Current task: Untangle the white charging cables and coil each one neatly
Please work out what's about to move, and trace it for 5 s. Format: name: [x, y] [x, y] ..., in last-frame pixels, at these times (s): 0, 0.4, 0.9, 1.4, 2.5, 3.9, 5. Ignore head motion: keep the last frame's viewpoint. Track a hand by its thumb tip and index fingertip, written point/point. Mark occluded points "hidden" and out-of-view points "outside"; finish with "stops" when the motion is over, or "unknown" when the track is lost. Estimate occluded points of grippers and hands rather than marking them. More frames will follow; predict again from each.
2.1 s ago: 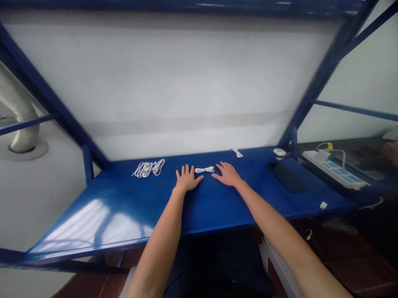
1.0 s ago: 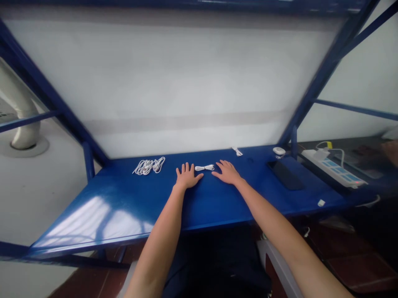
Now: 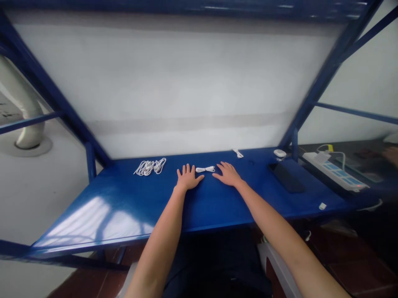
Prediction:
bundled white charging cable: [205, 170] [205, 170] [205, 170] [205, 170] [211, 164] [231, 154] [231, 154]
kinked white charging cable: [159, 166] [159, 166] [159, 166] [159, 166] [159, 166] [159, 165] [208, 174]

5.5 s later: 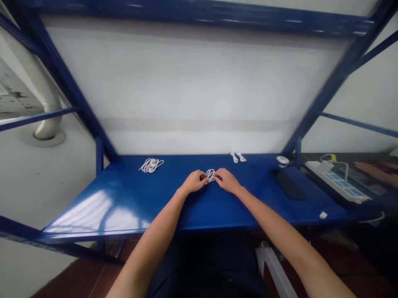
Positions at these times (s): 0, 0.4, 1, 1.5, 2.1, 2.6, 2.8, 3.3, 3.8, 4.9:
left hand: [209, 179]/[208, 179] [210, 181]/[207, 180] [208, 179]/[209, 177] [212, 178]/[209, 175] [203, 169]/[203, 174] [202, 174]/[207, 173] [209, 178]/[209, 176] [204, 183]/[206, 179] [207, 177]/[206, 182] [208, 175]/[205, 182]
right hand: [215, 177]/[213, 177] [214, 176]/[212, 177] [213, 180]/[211, 181] [214, 181]/[212, 183] [216, 178]/[212, 180] [215, 176]/[211, 175] [214, 177]/[211, 176] [213, 179]/[211, 180] [212, 175]/[209, 177] [214, 170]/[214, 168]

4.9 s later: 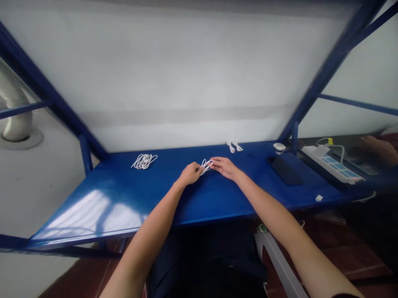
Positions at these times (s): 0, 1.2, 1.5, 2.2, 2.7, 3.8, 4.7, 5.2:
kinked white charging cable: [206, 166] [205, 166] [201, 165] [193, 165] [187, 166] [201, 166] stops
left hand: [204, 167]/[201, 175] [204, 166]/[197, 175] [198, 164]/[194, 173] [170, 166]/[171, 165] [111, 177]/[110, 176] [200, 169]/[200, 159] [187, 164]/[187, 161] [159, 175]/[157, 178]
right hand: [211, 162]/[210, 160] [217, 167]/[213, 171] [218, 166]/[215, 166] [229, 164]/[228, 165] [242, 164]/[240, 164] stops

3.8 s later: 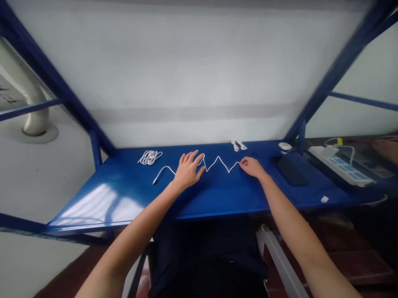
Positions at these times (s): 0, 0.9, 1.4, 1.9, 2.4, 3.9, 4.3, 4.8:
kinked white charging cable: [204, 163] [203, 161] [204, 163] [204, 164] [205, 163] [202, 166] [208, 166] [211, 169]
left hand: [203, 166]/[203, 156] [191, 161]/[190, 158] [163, 171]/[161, 174] [147, 173]/[144, 174] [155, 172]/[153, 172] [195, 165]/[187, 159] [205, 164]/[201, 153] [213, 168]/[212, 160]
right hand: [240, 165]/[240, 165] [240, 164]/[240, 164] [243, 165]/[243, 164] [254, 165]/[256, 166] [251, 164]/[251, 164] [215, 160]/[217, 157] [214, 163]/[213, 163] [212, 161]/[215, 164]

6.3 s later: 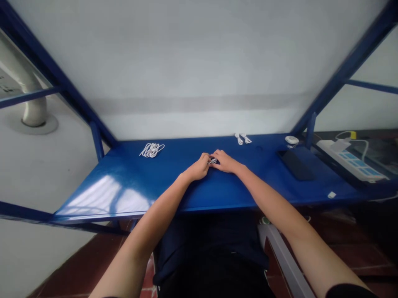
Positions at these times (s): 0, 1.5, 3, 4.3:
left hand: [210, 164]/[212, 163] [208, 154]/[209, 159] [212, 167]/[212, 160] [212, 161]/[211, 161]
right hand: [210, 165]/[208, 158] [211, 161]/[210, 160] [217, 149]/[215, 155] [211, 149]/[211, 157]

